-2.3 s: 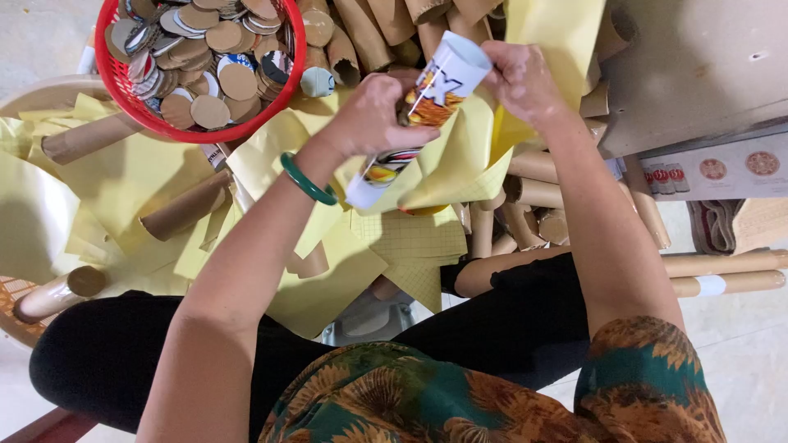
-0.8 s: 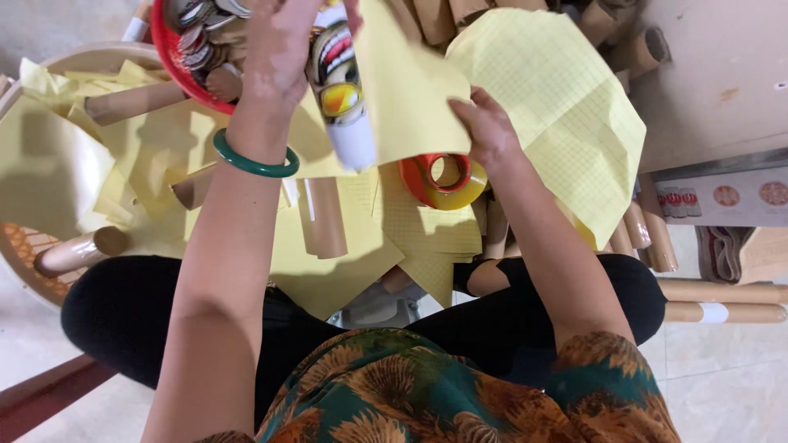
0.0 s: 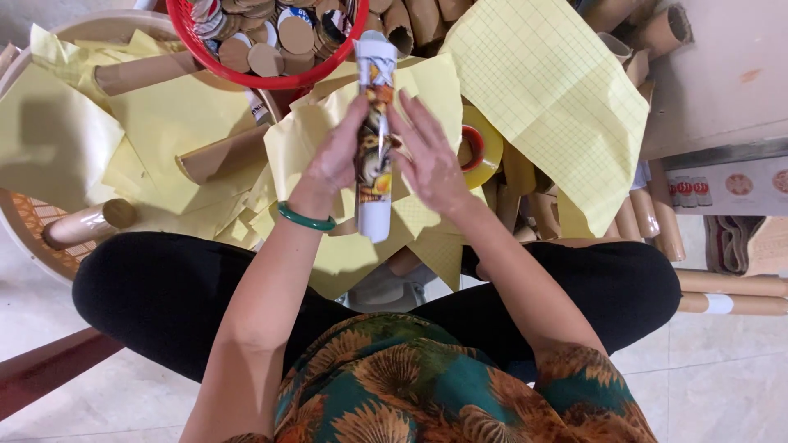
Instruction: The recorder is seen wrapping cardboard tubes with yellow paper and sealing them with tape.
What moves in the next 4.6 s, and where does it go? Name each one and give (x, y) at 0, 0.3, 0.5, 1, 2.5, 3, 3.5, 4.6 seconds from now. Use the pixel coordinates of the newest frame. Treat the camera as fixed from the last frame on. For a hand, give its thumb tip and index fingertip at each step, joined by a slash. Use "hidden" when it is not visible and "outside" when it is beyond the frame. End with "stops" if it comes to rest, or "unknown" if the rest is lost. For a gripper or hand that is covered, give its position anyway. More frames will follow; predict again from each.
rolled white sheet with colorful print: (376, 138) (384, 158) (378, 169) (318, 117) (332, 119) (378, 156) (383, 161) (379, 151)
yellow rectangular wrapping sheet: (363, 135) (363, 135) (363, 135) (363, 135) (363, 135) (354, 121) (378, 126) (371, 122)
left hand: (364, 94)/(389, 94) (387, 112)/(401, 107) (399, 135)/(396, 116) (280, 80)/(315, 93) (351, 108)/(331, 86) (393, 164)/(386, 135) (387, 178)/(392, 142) (289, 155)/(283, 155)
right hand: (387, 154)/(384, 110) (421, 111)/(420, 96) (416, 116)/(419, 115) (418, 176)/(418, 168) (412, 187)/(382, 164) (415, 176)/(407, 168) (414, 170)/(415, 152) (424, 163)/(428, 155)

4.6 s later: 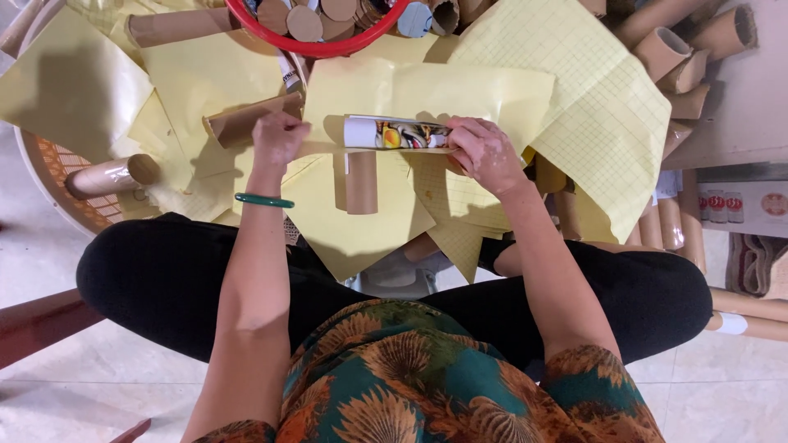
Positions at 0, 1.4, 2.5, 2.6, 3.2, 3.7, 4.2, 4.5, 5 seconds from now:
yellow rectangular wrapping sheet: (425, 105) (428, 129) (507, 65) (473, 95) (488, 83) (528, 58) (518, 64) (510, 67) outside
left hand: (311, 128)/(304, 128) (415, 174)/(415, 126) (421, 128)/(417, 78) (424, 147)/(428, 104) (420, 133)/(418, 91) (434, 131)/(424, 99) (449, 149)/(429, 113) (442, 130)/(433, 83) outside
right hand: (451, 152)/(457, 144) (433, 146)/(428, 123) (492, 73)/(490, 64) (493, 68)/(493, 63) (528, 69)/(528, 66) (486, 73)/(475, 61) (467, 80)/(464, 78) (525, 68)/(517, 61) (440, 96)/(434, 32)

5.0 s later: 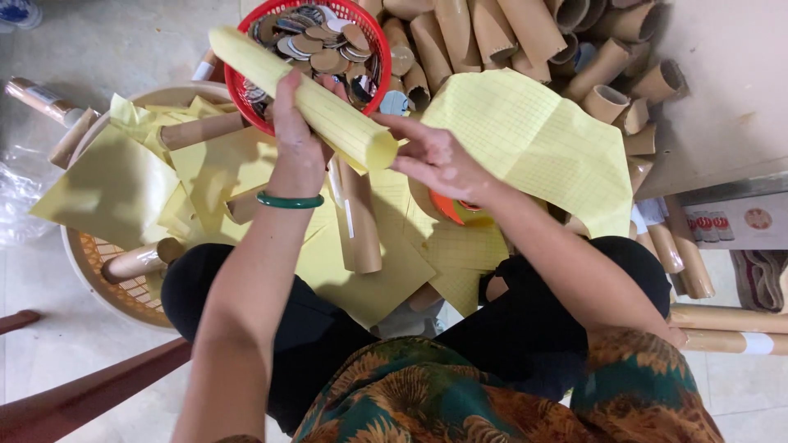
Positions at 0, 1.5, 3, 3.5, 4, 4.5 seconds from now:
yellow rectangular wrapping sheet: (308, 101) (215, 140) (308, 108) (377, 116) (398, 126) (395, 177)
cardboard tube with white label: (357, 215) (357, 215) (382, 186) (384, 195) (381, 193) (381, 207)
left hand: (296, 70)/(312, 79) (245, 122)/(256, 128) (329, 97)/(328, 98) (404, 157)/(392, 137) (407, 206)/(376, 149) (404, 207)/(371, 160)
right hand: (393, 160)/(378, 114) (359, 247)/(340, 233) (360, 198)/(379, 150) (359, 193)/(372, 141) (397, 184)/(427, 80) (420, 169)/(413, 129)

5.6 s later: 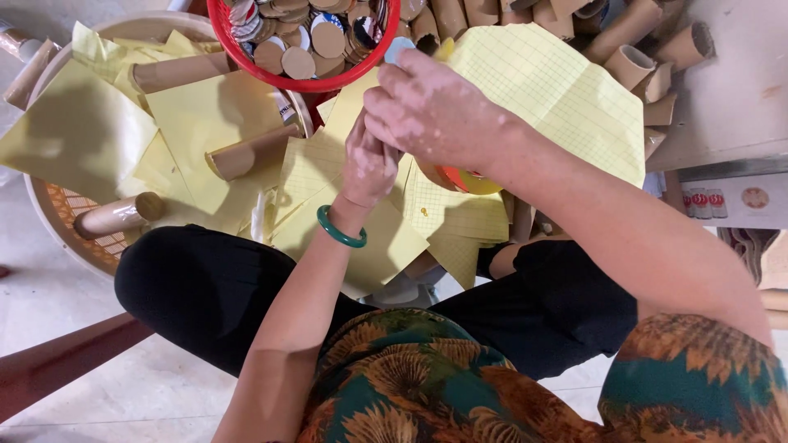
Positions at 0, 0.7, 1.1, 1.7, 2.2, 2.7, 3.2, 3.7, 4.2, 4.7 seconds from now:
yellow rectangular wrapping sheet: hidden (394, 146) (383, 121) (364, 118) (360, 125) (360, 113) (361, 143) (361, 143) hidden hidden
cardboard tube with white label: hidden (389, 168) (382, 149) (368, 149) (363, 148) (358, 138) (359, 151) stops
orange tape dispenser: (458, 176) (458, 176) (458, 176) (458, 176) (458, 176) (446, 141) (441, 137) (478, 128) (441, 169) (454, 165)
round cardboard disc: hidden hidden hidden hidden hidden hidden hidden (299, 69) (375, 154) (377, 151)
left hand: (394, 133)/(389, 104) (387, 175)/(388, 113) (384, 124)/(385, 87) (363, 124)/(371, 101) (370, 116)/(361, 88) (361, 114)/(362, 87) (335, 91)/(341, 82) (284, 62)/(274, 48) (351, 141)/(351, 136) (359, 138)/(352, 135)
right hand: (388, 106)/(382, 97) (407, 140)/(402, 118) (400, 134)/(402, 117) (378, 117)/(376, 116) (382, 117)/(376, 118) (428, 159)/(449, 127) (429, 170)/(454, 121) (489, 163)/(515, 121) (458, 188)/(465, 161) (468, 188)/(475, 157)

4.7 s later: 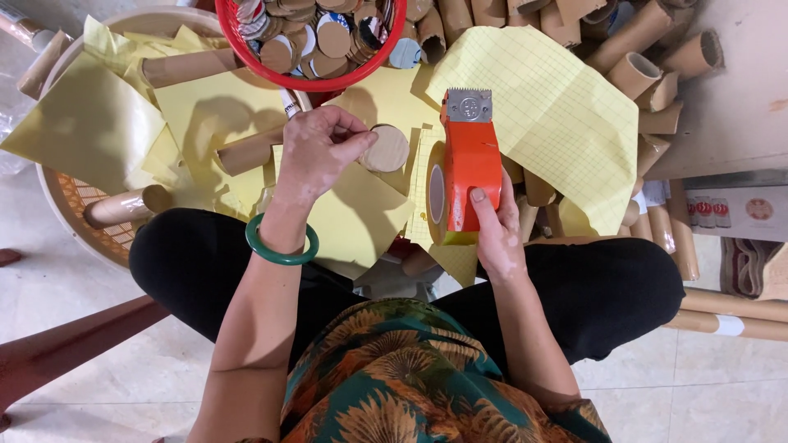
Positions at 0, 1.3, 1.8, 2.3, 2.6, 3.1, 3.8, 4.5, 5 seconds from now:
cardboard tube with white label: (379, 154) (379, 154) (379, 154) (362, 131) (358, 115) (351, 124) (343, 129) (328, 124) (325, 131)
orange tape dispenser: (465, 166) (481, 238) (437, 201) (430, 200) (430, 176) (447, 172) (449, 152) (453, 153) (447, 153)
round cardboard disc: (385, 148) (381, 136) (381, 136) (373, 122) (366, 107) (355, 116) (350, 125) (325, 103) (320, 123)
left hand: (368, 134)/(361, 131) (312, 74)/(310, 87) (360, 108)/(357, 85) (405, 121)/(377, 85) (405, 126)/(371, 80) (391, 138)/(361, 87) (368, 166)/(354, 80) (351, 143)/(322, 80) (356, 162)/(333, 93)
right hand: (476, 188)/(484, 157) (491, 270)/(497, 218) (443, 225)/(455, 186) (441, 225)/(453, 177) (440, 203)/(452, 154) (442, 213)/(438, 183) (468, 182)/(478, 133) stops

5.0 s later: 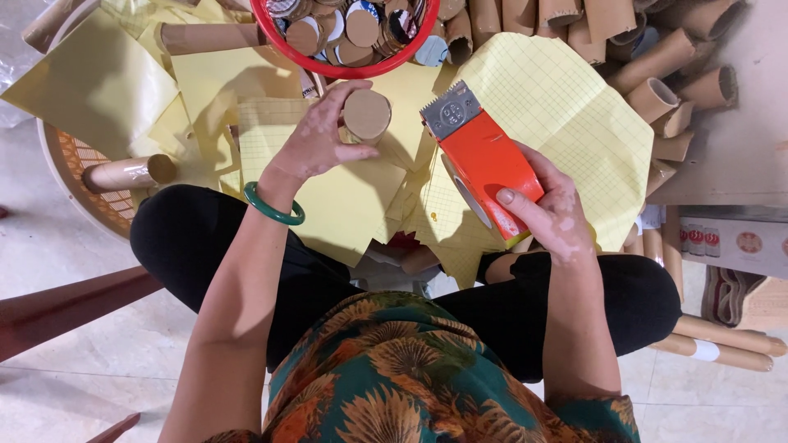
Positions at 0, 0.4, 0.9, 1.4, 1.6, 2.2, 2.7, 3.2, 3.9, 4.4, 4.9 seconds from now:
cardboard tube with white label: (363, 122) (344, 132) (344, 132) (344, 132) (344, 132) (344, 132) (344, 132) (356, 130) (359, 130) (342, 111) (359, 131)
orange tape dispenser: (483, 160) (476, 165) (432, 172) (412, 161) (402, 158) (428, 176) (432, 173) (432, 170) (432, 181) (450, 167) (459, 172)
round cardboard disc: (366, 113) (339, 121) (339, 121) (339, 121) (339, 121) (339, 121) (339, 121) (351, 115) (354, 121) (330, 93) (300, 82)
left hand: (379, 156)/(366, 84) (380, 152)/(348, 72) (343, 122)/(361, 112) (356, 105)/(362, 118) (348, 91)/(358, 100) (298, 70)/(323, 84) (320, 76)/(332, 72) (346, 99)/(366, 86) (384, 125)/(369, 97) (364, 91)/(350, 67) (329, 77)/(337, 68)
right hand: (499, 194)/(508, 146) (492, 201)/(500, 152) (462, 221)/(455, 157) (437, 209)/(436, 144) (424, 205)/(429, 141) (449, 218)/(454, 161) (449, 210)/(456, 156) (448, 209)/(456, 154) (444, 210)/(452, 163) (418, 200)/(440, 154) (393, 182)/(415, 133)

